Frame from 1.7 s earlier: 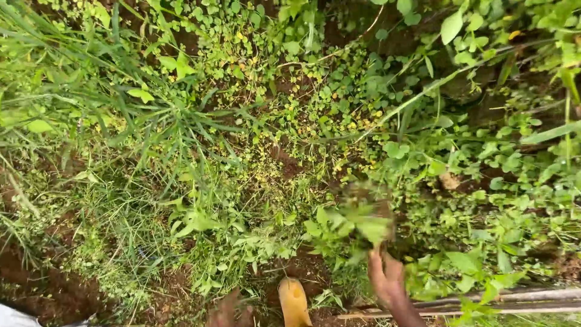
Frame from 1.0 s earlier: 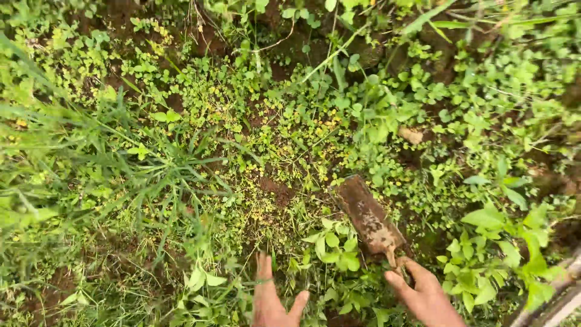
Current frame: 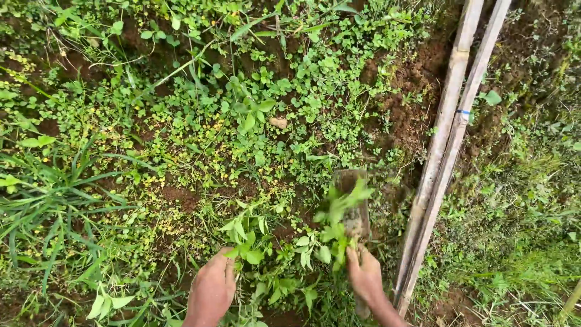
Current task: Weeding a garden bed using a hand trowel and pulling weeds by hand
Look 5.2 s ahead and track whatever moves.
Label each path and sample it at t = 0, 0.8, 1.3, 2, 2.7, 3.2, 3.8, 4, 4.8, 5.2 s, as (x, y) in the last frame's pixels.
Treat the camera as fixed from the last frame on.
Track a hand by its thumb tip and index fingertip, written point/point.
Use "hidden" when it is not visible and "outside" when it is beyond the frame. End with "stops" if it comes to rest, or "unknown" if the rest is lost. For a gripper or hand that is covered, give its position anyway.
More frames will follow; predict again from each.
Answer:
rusty flat-bladed hand trowel: (352, 221) (333, 240) (382, 243) (326, 246) (310, 251) (297, 236) (324, 223) (287, 237) (279, 230) (277, 226)
clump of broad-leaved weeds: (272, 254) (272, 254) (272, 254) (272, 254) (276, 270) (269, 252) stops
left hand: (231, 265)/(234, 258) (236, 288)/(230, 278) (232, 300)/(225, 289) (245, 295)/(235, 312) (224, 293)/(216, 292) (223, 283)/(214, 268) (217, 282)/(205, 266) (219, 282)/(206, 263) (216, 281)/(214, 292) (215, 283)/(213, 298)
right hand: (350, 250)/(350, 262) (342, 277)/(346, 267) (373, 274)/(369, 288) (328, 286)/(335, 277) (320, 294)/(320, 288) (304, 273)/(300, 278) (313, 264)/(307, 268) (297, 276)/(295, 268) (288, 271)/(293, 256) (288, 265)/(285, 261)

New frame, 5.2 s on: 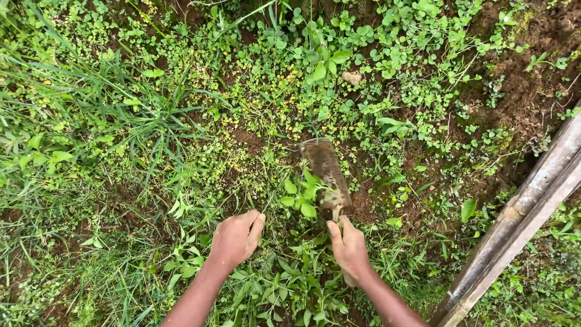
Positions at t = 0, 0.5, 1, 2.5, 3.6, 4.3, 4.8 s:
rusty flat-bladed hand trowel: (330, 186) (353, 186) (322, 229) (379, 279) (288, 253) (458, 162) (399, 117)
clump of broad-leaved weeds: (301, 197) (301, 197) (281, 235) (251, 278) stops
left hand: (262, 217)/(258, 230) (261, 228)/(255, 243) (208, 226)/(203, 227) (205, 232)/(200, 226) (180, 254)/(180, 249) (188, 240)/(184, 237) (192, 235)/(186, 232)
right hand: (331, 224)/(330, 221) (335, 224)/(331, 225) (330, 263)/(335, 254) (365, 293)/(365, 300) (319, 279)/(313, 267) (407, 200)/(403, 195) (384, 163)/(375, 166)

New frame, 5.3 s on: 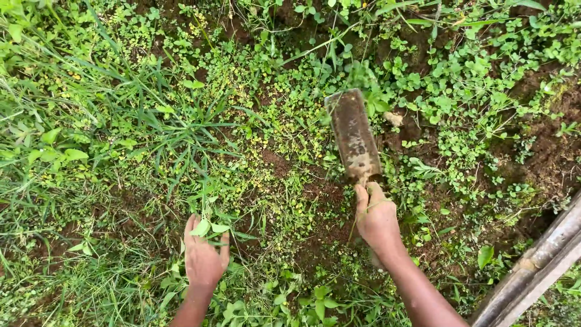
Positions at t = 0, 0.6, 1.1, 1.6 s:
rusty flat-bladed hand trowel: (357, 147) (295, 230) hidden hidden
left hand: (226, 233)/(214, 256) (199, 233)/(171, 210) (335, 144)/(304, 105) (338, 117)/(337, 117)
right hand: (360, 188)/(355, 190) (326, 252)/(321, 258) (400, 185)/(400, 175) (459, 87)/(450, 92)

